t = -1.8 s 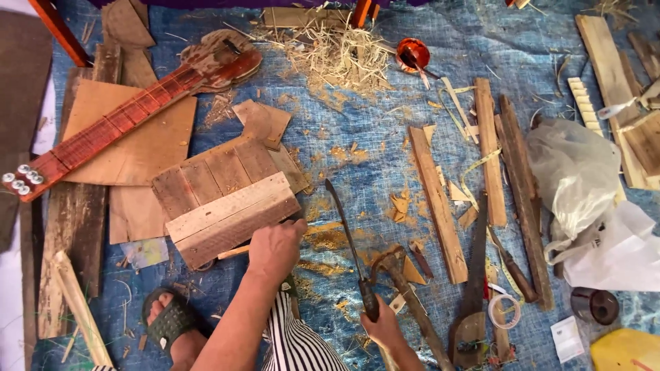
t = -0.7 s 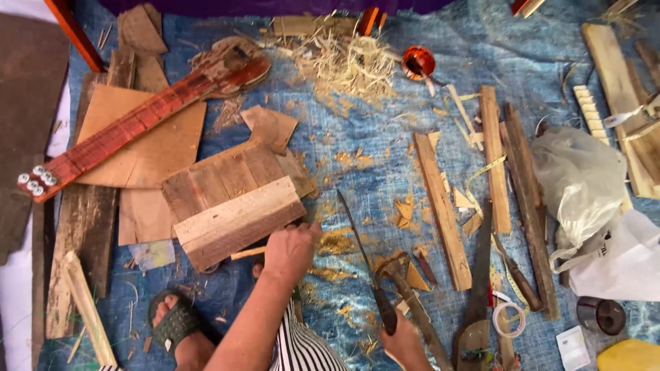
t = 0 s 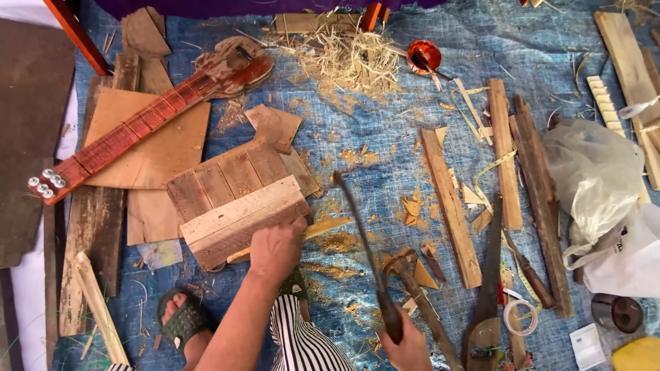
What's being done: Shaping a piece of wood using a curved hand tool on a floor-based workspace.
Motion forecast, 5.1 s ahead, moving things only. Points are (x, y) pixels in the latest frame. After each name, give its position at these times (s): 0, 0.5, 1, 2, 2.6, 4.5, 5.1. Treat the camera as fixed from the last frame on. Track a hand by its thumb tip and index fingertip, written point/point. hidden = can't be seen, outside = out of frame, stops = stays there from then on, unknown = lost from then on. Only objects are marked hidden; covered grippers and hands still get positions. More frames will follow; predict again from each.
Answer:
curved billhook knife: (372, 263) (375, 271) (368, 255) (367, 262) (386, 278) (351, 237) (352, 235)
left hand: (296, 232)/(296, 228) (303, 235)/(309, 230) (301, 234)/(303, 226) (297, 228)/(304, 221) (297, 228)/(303, 221) (221, 367)/(241, 349) (221, 268)/(209, 249)
right hand: (381, 333)/(391, 307) (391, 339)/(392, 327) (376, 320)/(383, 301) (378, 320)/(385, 301) (387, 310)/(400, 289) (360, 294)/(370, 280) (363, 288)/(374, 273)

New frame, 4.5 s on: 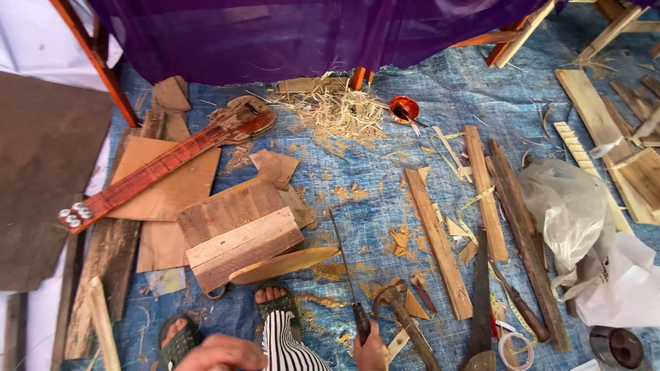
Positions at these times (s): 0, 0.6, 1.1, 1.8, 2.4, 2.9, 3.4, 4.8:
curved billhook knife: (349, 278) (350, 277) (368, 292) (347, 278) (362, 278) (364, 278) (376, 259) (363, 291)
round yellowish wooden board: (285, 265) (285, 265) (305, 266) (282, 262) (283, 253) (287, 254) stops
left hand: (220, 366)/(239, 353) (225, 282)/(216, 266) (304, 266)/(301, 263) (296, 250)/(297, 253) (301, 240)/(305, 243) (304, 240)/(307, 240) (309, 245)/(311, 246) (306, 247)/(309, 245)
right hand: (359, 337)/(369, 322) (362, 331)/(372, 314) (375, 328)/(385, 307) (361, 339)/(366, 317) (378, 336)/(383, 317) (368, 341)/(376, 324) (391, 329)/(400, 300) (371, 348)/(379, 331)

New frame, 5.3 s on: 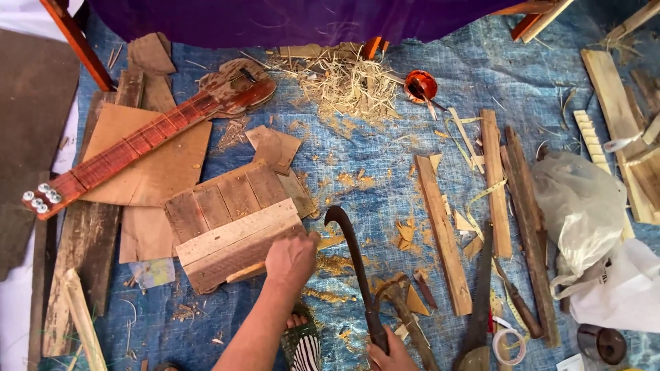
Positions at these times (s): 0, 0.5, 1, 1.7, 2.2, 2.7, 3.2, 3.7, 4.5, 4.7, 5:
curved billhook knife: (363, 280) (419, 292) (366, 275) (362, 286) (361, 280) (428, 277) (366, 273) (357, 265) (372, 261) (433, 223) (365, 259)
round yellowish wooden board: (286, 260) (291, 252) (287, 249) (289, 254) (286, 256) (296, 252) (286, 250) (286, 248) stops
left hand: (302, 247)/(305, 241) (305, 236)/(308, 235) (303, 233)/(306, 234) (310, 245)/(311, 243) (305, 240)/(306, 240) (313, 240)/(314, 239) (305, 234)/(308, 233) (304, 232)/(300, 232) (306, 239)/(302, 233) (309, 233)/(304, 234) (307, 232)/(310, 229)
right hand: (364, 340)/(366, 327) (401, 338)/(413, 314) (374, 333)/(380, 316) (365, 347)/(374, 328) (368, 344)/(371, 320) (402, 329)/(418, 309) (376, 335)/(381, 318) (368, 324)/(376, 302) (370, 339)/(376, 307) (402, 338)/(420, 311) (390, 322)/(399, 292)

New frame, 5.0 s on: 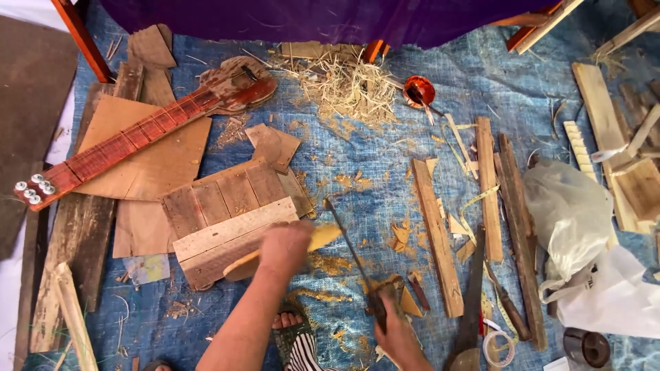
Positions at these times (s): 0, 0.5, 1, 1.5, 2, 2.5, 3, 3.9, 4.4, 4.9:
curved billhook knife: (358, 266) (349, 268) (333, 294) (342, 280) (393, 252) (363, 288) (358, 286) (397, 307) (371, 281) (356, 271)
round yellowish wooden board: (283, 253) (275, 257) (261, 277) (272, 261) (280, 260) (286, 261) (286, 263) (292, 262) (290, 260) (288, 257)
left hand: (302, 240)/(305, 237) (297, 241)/(293, 238) (278, 256)/(272, 240) (292, 240)/(293, 238) (298, 243)/(294, 241) (302, 244)/(304, 244) (304, 251)/(306, 250) (319, 251)/(319, 252) (314, 255)/(315, 253) (288, 254)/(283, 254)
right hand: (382, 330)/(391, 300) (360, 327)/(369, 299) (348, 361)/(347, 334) (354, 350)/(341, 327) (384, 337)/(401, 312) (371, 355)/(373, 330) (365, 353)/(370, 333) (400, 360)/(417, 328) (382, 358)/(380, 345) (358, 332)/(369, 317)

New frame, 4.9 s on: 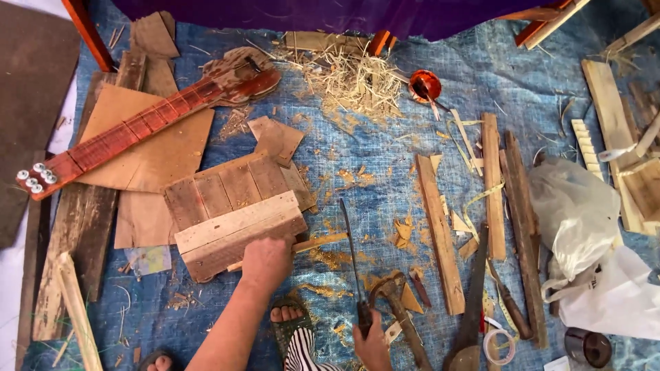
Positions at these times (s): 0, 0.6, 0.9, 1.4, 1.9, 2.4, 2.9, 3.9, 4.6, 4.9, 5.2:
curved billhook knife: (355, 268) (357, 270) (429, 241) (366, 272) (353, 262) (355, 270) (578, 345) (356, 263) (360, 286) (361, 284) (352, 283)
left hand: (289, 249)/(284, 248) (294, 249)/(291, 251) (290, 245)/(290, 245) (296, 243)/(294, 240) (289, 246)/(284, 240) (289, 246)/(285, 237) (290, 241)/(289, 234) (286, 243)/(285, 234) (290, 254)/(286, 251) (290, 258)/(292, 256) (291, 259)/(292, 254)
right hand: (355, 328)/(366, 314) (352, 335)/(360, 316) (412, 353)/(416, 347) (371, 341)/(375, 323) (354, 319)/(366, 300) (356, 342)/(362, 315) (433, 352)/(436, 347) (360, 321)/(368, 305) (358, 357)/(365, 333) (368, 357)/(376, 329) (348, 352)/(351, 333)

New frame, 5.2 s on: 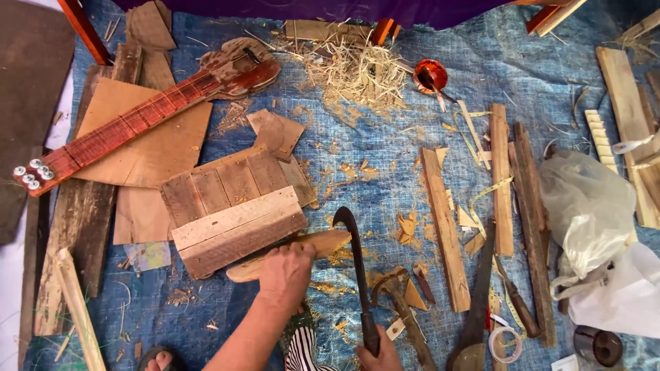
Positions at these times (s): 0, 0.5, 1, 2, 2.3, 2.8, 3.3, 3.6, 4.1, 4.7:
curved billhook knife: (361, 278) (350, 270) (414, 228) (344, 255) (349, 247) (376, 259) (364, 287) (373, 247) (395, 272) (388, 275)
round yellowish wooden board: (289, 256) (281, 246) (279, 246) (277, 245) (278, 242) (281, 240) (276, 242) (273, 243) (325, 275) (301, 286)
left hand: (299, 256)/(298, 251) (281, 243)/(278, 239) (276, 244)/(270, 239) (269, 245)/(265, 235) (270, 242)/(265, 235) (269, 243)/(266, 232) (262, 246)/(259, 235) (259, 247)/(256, 235) (278, 276)/(278, 265) (275, 268)/(272, 254)
right hand: (358, 348)/(361, 329) (348, 332)/(350, 320) (388, 339)/(404, 308) (351, 318)/(350, 297) (357, 312)/(362, 286) (369, 319)/(371, 305) (362, 319)/(372, 296) (366, 320)/(373, 301) (399, 320)/(410, 304) (359, 296)/(363, 276)

